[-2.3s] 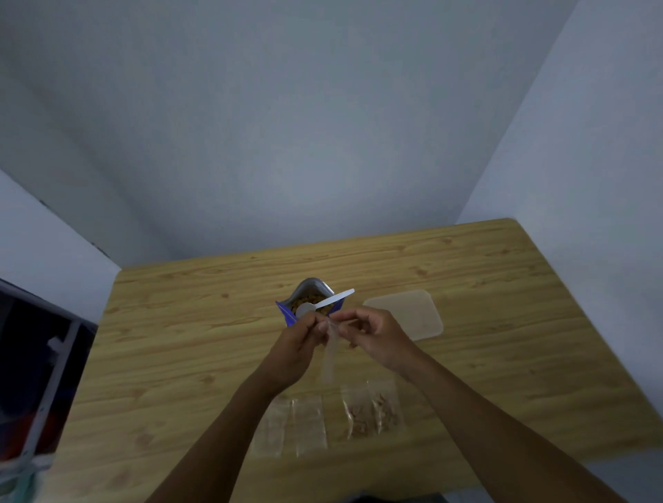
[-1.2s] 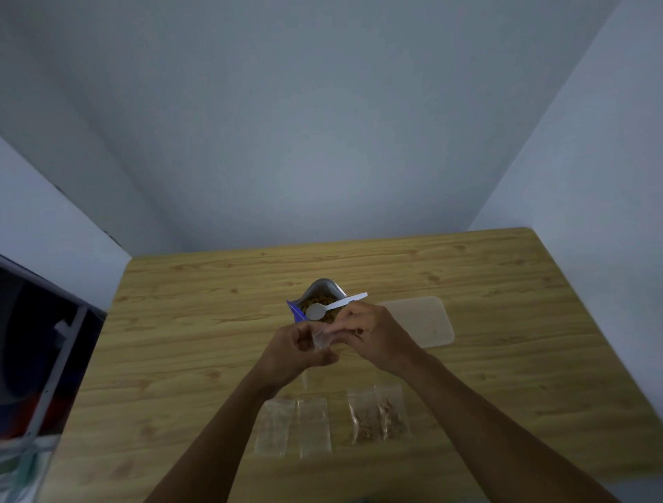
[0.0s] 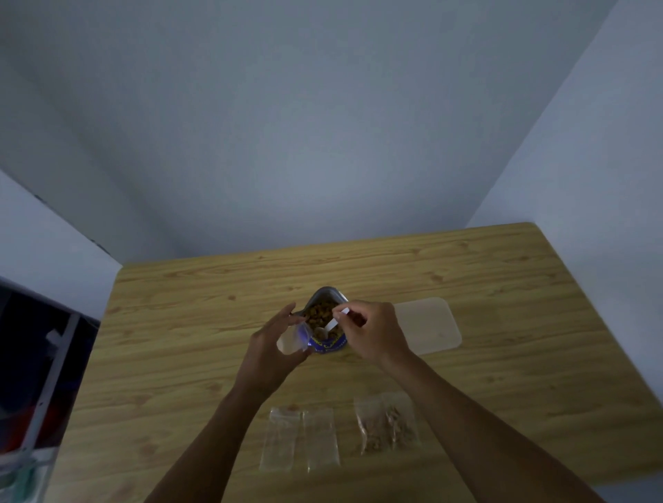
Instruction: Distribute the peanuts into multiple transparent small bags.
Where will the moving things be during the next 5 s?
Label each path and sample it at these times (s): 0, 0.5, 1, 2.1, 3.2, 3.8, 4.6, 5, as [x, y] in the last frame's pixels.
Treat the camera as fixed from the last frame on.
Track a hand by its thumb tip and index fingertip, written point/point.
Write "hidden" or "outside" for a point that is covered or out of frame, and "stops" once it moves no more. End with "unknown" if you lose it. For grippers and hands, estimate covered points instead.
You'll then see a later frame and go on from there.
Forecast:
white plastic spoon: [336, 320] [342, 315] [354, 305] [329, 298] [330, 312] [335, 311] [341, 308] [349, 308]
small transparent zip bag: [293, 339] [292, 338] [291, 328] [305, 320] [275, 327] [288, 330] [279, 326] [285, 325]
left hand: [311, 352]/[303, 320] [310, 349]/[302, 316] [308, 338]/[300, 313] [323, 322]/[315, 302] [301, 336]/[276, 307] [306, 333]/[293, 307] [301, 333]/[289, 313] [301, 331]/[292, 312]
right hand: [337, 313]/[334, 312] [358, 302]/[354, 307] [377, 301]/[375, 302] [349, 288]/[338, 286] [337, 309]/[333, 303] [345, 301]/[341, 304] [363, 299]/[360, 298] [363, 297]/[358, 298]

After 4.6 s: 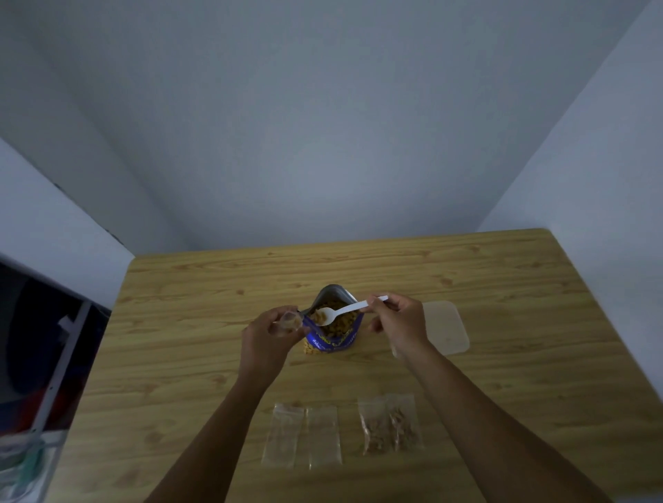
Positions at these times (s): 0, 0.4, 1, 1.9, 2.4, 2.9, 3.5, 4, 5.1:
white plastic spoon: [349, 308] [357, 308] [343, 318] [343, 308] [362, 305] [351, 309] [346, 313] [366, 296] [354, 264]
small transparent zip bag: [287, 324] [293, 323] [297, 327] [296, 324] [292, 322] [296, 324] [295, 324] [299, 315] [336, 302]
left hand: [308, 331]/[297, 311] [309, 329]/[300, 310] [312, 333]/[310, 314] [312, 329]/[307, 310] [305, 327]/[301, 304] [307, 329]/[305, 311] [305, 326]/[302, 311] [305, 319]/[303, 302] [354, 295]/[347, 293]
right hand: [371, 300]/[368, 299] [372, 298]/[366, 299] [350, 305]/[346, 311] [357, 298]/[352, 305] [387, 295]/[382, 299] [357, 297]/[355, 300] [363, 301]/[357, 306] [390, 290]/[387, 291] [366, 247]/[362, 256]

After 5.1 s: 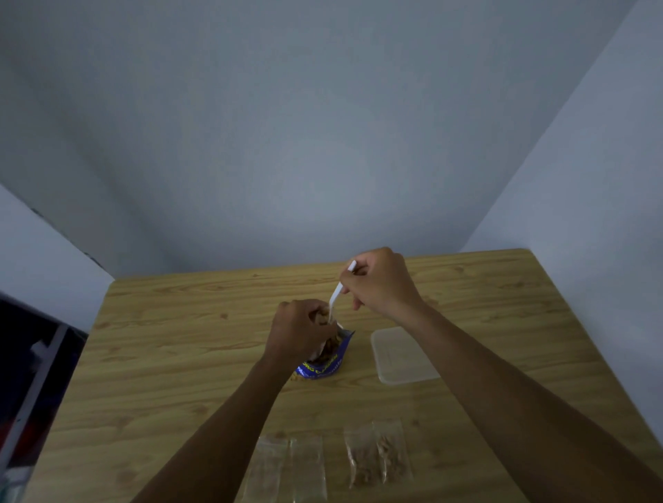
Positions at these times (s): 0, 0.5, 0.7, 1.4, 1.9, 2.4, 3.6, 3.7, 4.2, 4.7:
white plastic spoon: [338, 290] [327, 290] [328, 287] [344, 283] [337, 340] stops
small transparent zip bag: [320, 330] [318, 325] [316, 322] [305, 330] [276, 361] [336, 434] [381, 453] stops
small transparent zip bag: [308, 469] [308, 469] [308, 469] [308, 469] [308, 469] [308, 469] [308, 469] [308, 469] [307, 470] [335, 414]
left hand: [338, 322]/[331, 320] [332, 316]/[328, 311] [333, 315]/[327, 305] [317, 327]/[310, 314] [290, 353]/[292, 357] [329, 403]/[334, 416] [319, 448]/[310, 432] [308, 463]/[295, 440] [300, 459]/[299, 451] [320, 398]/[318, 418]
right hand: [350, 274]/[345, 284] [332, 270]/[333, 277] [331, 267]/[327, 263] [370, 264]/[365, 257] [346, 342]/[364, 320] [337, 441]/[345, 421] [374, 434]/[375, 431] [347, 447]/[346, 446] [315, 453]/[316, 453] [325, 397]/[334, 394]

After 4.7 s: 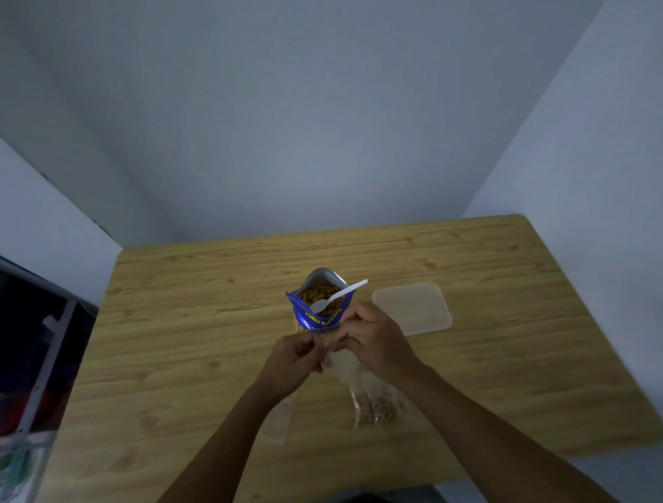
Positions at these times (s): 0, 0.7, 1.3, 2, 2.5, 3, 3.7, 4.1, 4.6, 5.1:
white plastic spoon: [340, 294] [340, 294] [340, 294] [337, 292] [336, 295] [332, 296] [342, 288] [350, 265] [330, 259] [326, 286]
small transparent zip bag: [340, 362] [335, 323] [306, 305] [295, 314] [292, 317] [295, 317] [286, 308] [296, 294] [296, 290] [289, 303]
left hand: [326, 344]/[325, 361] [345, 323]/[333, 306] [318, 308]/[314, 292] [307, 320]/[300, 293] [305, 323]/[298, 294] [308, 322]/[303, 294] [300, 312]/[292, 290] [307, 302]/[304, 277] [308, 289]/[312, 270] [297, 308]/[298, 289]
right hand: [331, 342]/[338, 340] [343, 315]/[340, 308] [354, 273]/[368, 265] [339, 279]/[341, 288] [343, 280]/[348, 300] [341, 281]/[341, 300] [364, 278]/[357, 285] [376, 250]/[369, 256] [348, 241]/[344, 245] [333, 286]/[330, 283]

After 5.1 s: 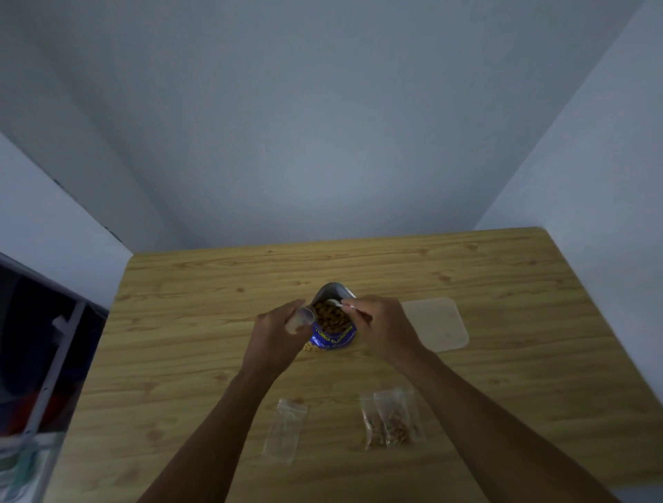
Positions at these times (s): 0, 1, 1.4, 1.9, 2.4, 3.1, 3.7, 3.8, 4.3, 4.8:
white plastic spoon: [339, 304] [344, 309] [341, 305] [347, 300] [363, 292] [339, 274] [356, 305] [352, 300] [356, 304] [356, 304]
small transparent zip bag: [300, 319] [306, 319] [305, 317] [301, 316] [299, 308] [320, 297] [313, 321] [319, 331] [360, 353] [384, 414]
left hand: [309, 326]/[310, 306] [316, 320]/[314, 302] [317, 318]/[316, 299] [312, 319]/[312, 296] [309, 313]/[308, 298] [327, 297]/[333, 280] [325, 319]/[324, 303] [333, 332]/[327, 311] [352, 342]/[356, 350] [370, 404]/[372, 404]
right hand: [347, 305]/[344, 301] [354, 298]/[350, 302] [352, 294]/[348, 308] [367, 288]/[358, 299] [389, 289]/[385, 293] [347, 259]/[345, 266] [369, 291]/[369, 302] [364, 302]/[372, 296] [374, 346]/[371, 352] [394, 407]/[392, 398]

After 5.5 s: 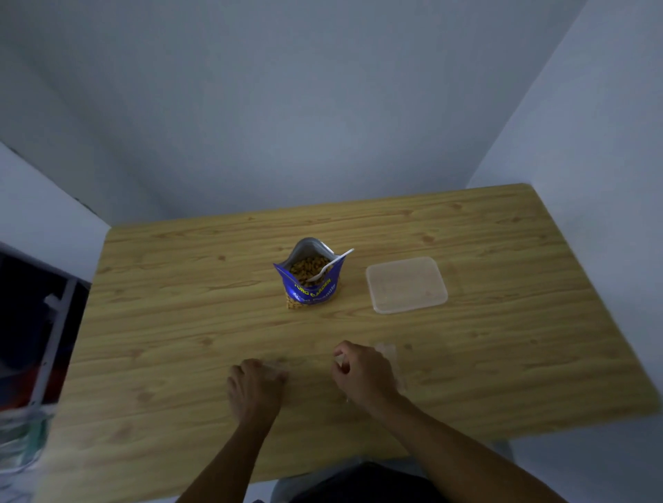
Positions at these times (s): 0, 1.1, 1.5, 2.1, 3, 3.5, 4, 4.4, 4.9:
white plastic spoon: [330, 264] [330, 264] [330, 264] [330, 264] [330, 264] [317, 262] [321, 262] [325, 263] [323, 271]
small transparent zip bag: [268, 384] [323, 341] [325, 317] [334, 304] [314, 290] [273, 287] [271, 287] stops
left hand: [286, 376]/[259, 370] [338, 355]/[319, 320] [327, 309]/[326, 325] [327, 312]/[324, 326] [326, 304]/[317, 286] [295, 300]/[283, 274] [294, 304]/[286, 272] [294, 304]/[285, 275] [292, 310]/[286, 280]
right hand: [333, 358]/[335, 350] [336, 336]/[335, 336] [332, 310]/[337, 317] [347, 303]/[349, 306] [336, 274]/[342, 276] [326, 247]/[321, 248] [327, 249]/[323, 248] [330, 247]/[327, 255] [331, 259]/[326, 266]

